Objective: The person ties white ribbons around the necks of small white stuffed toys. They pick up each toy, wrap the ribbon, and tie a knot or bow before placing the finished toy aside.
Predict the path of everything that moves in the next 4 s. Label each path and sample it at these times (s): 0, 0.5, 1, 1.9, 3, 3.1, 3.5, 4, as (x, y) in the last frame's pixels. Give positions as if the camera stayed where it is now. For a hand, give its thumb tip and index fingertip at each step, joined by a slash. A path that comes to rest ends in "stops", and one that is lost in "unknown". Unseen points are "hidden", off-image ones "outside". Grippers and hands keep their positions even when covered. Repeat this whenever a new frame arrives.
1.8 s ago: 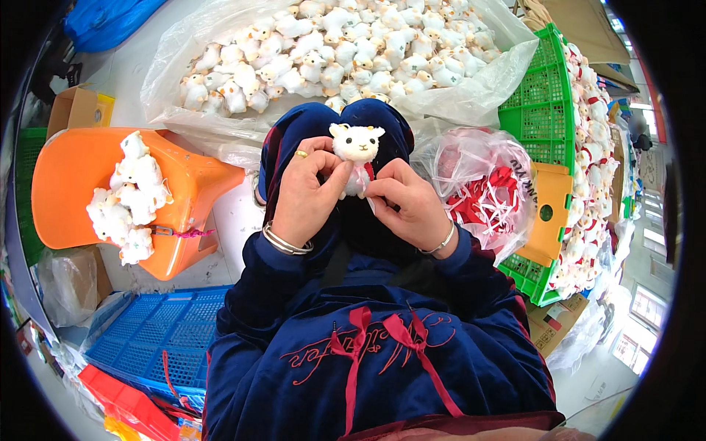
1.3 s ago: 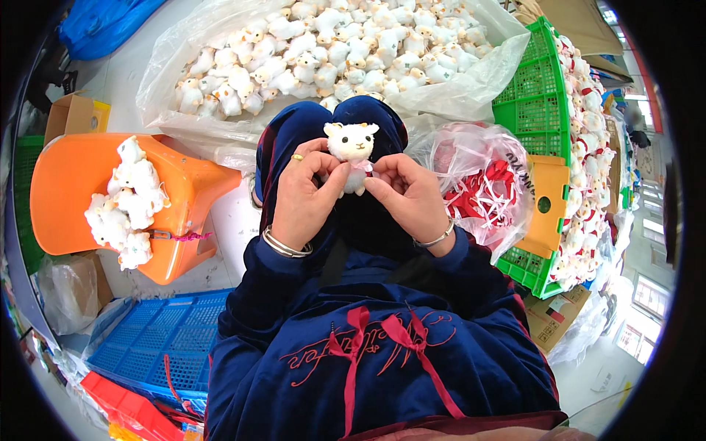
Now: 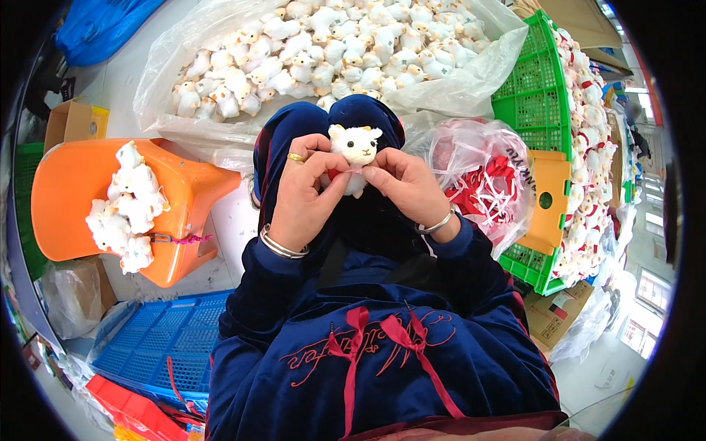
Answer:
left hand: (345, 175)/(340, 170) (344, 171)/(336, 175) (346, 174)/(341, 171) (361, 168)/(341, 171) (357, 177)/(344, 173) stops
right hand: (365, 170)/(364, 176) (356, 178)/(360, 179) (379, 168)/(380, 178) (371, 158)/(374, 172) (374, 164)/(365, 167) (371, 168)/(365, 170) (392, 160)/(387, 151) (369, 173)/(366, 171)

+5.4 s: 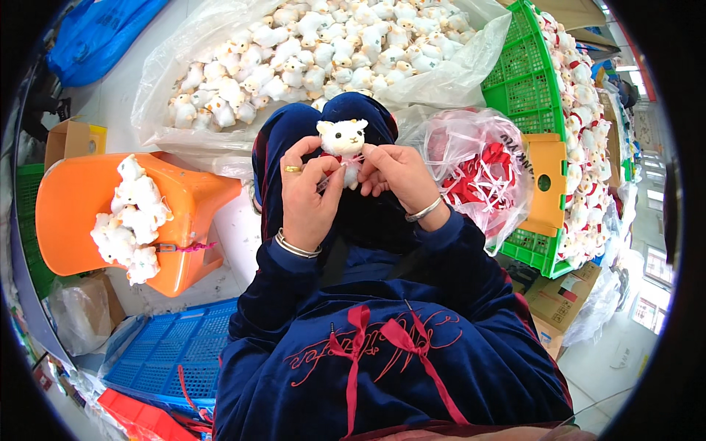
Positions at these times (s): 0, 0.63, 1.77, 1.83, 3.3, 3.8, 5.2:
white plush lamb toy: (343, 151) (336, 153) (331, 159) (331, 159) (337, 145) stops
white ribbon with red cloth: (349, 162) (344, 166) (337, 172) (337, 172) (344, 162) (341, 160) (346, 162)
left hand: (338, 169)/(333, 165) (335, 172)/(326, 172) (322, 175)/(317, 174) (321, 175)/(318, 175) (336, 153)/(334, 159) (345, 165)/(332, 160) (339, 166)/(335, 168)
right hand: (366, 146)/(361, 169) (355, 161)/(353, 174) (353, 175)/(349, 162) (353, 175)/(349, 162) (353, 149)/(350, 157) (350, 156)/(349, 163) (357, 154)/(357, 157)

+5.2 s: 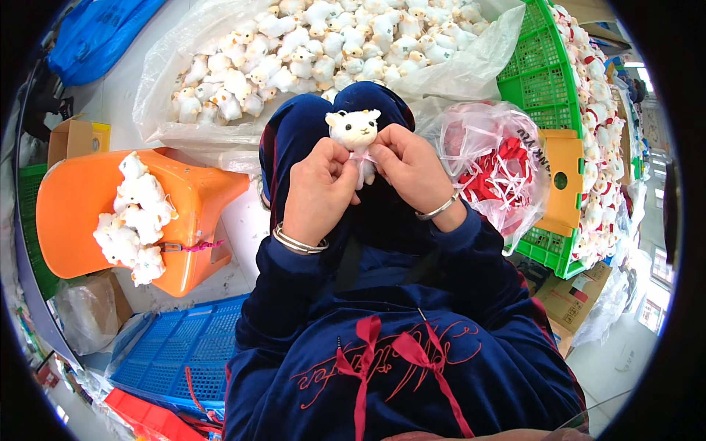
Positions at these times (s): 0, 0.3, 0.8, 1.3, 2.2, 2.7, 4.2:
white ribbon with red cloth: (361, 158) (362, 162) (353, 161) (355, 172) (345, 150) (349, 146) (333, 150)
left hand: (353, 162)/(348, 164) (352, 161)/(346, 168) (339, 160)/(336, 169) (353, 154)/(337, 138) (338, 138)/(340, 136) (315, 119)/(336, 155) (320, 143)/(315, 148)
right hand: (372, 149)/(372, 152) (366, 152)/(364, 156) (363, 148)/(362, 155) (363, 151)/(365, 156) (356, 145)/(358, 136) (385, 159)/(380, 134) (354, 140)/(349, 125)

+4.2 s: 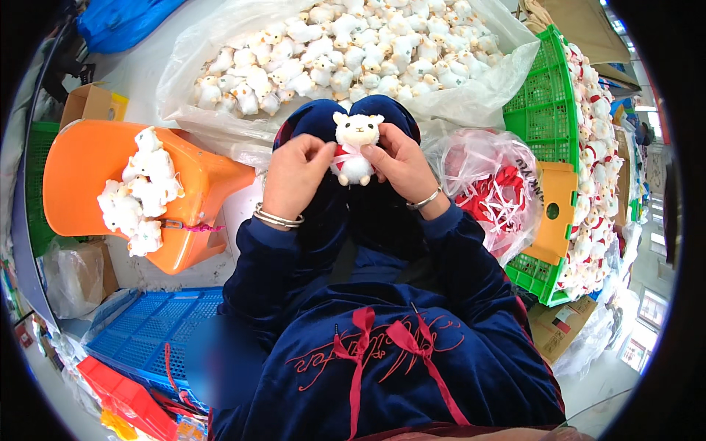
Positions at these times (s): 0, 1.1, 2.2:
white plush lamb toy: (356, 147) (354, 142) (487, 104)
white ribbon with red cloth: (343, 154) (360, 159) (497, 106)
left hand: (332, 145)/(327, 150) (356, 154)/(344, 136) (495, 84)/(473, 91)
right hand: (363, 148)/(360, 134) (368, 137)/(365, 145) (540, 391)/(520, 364)

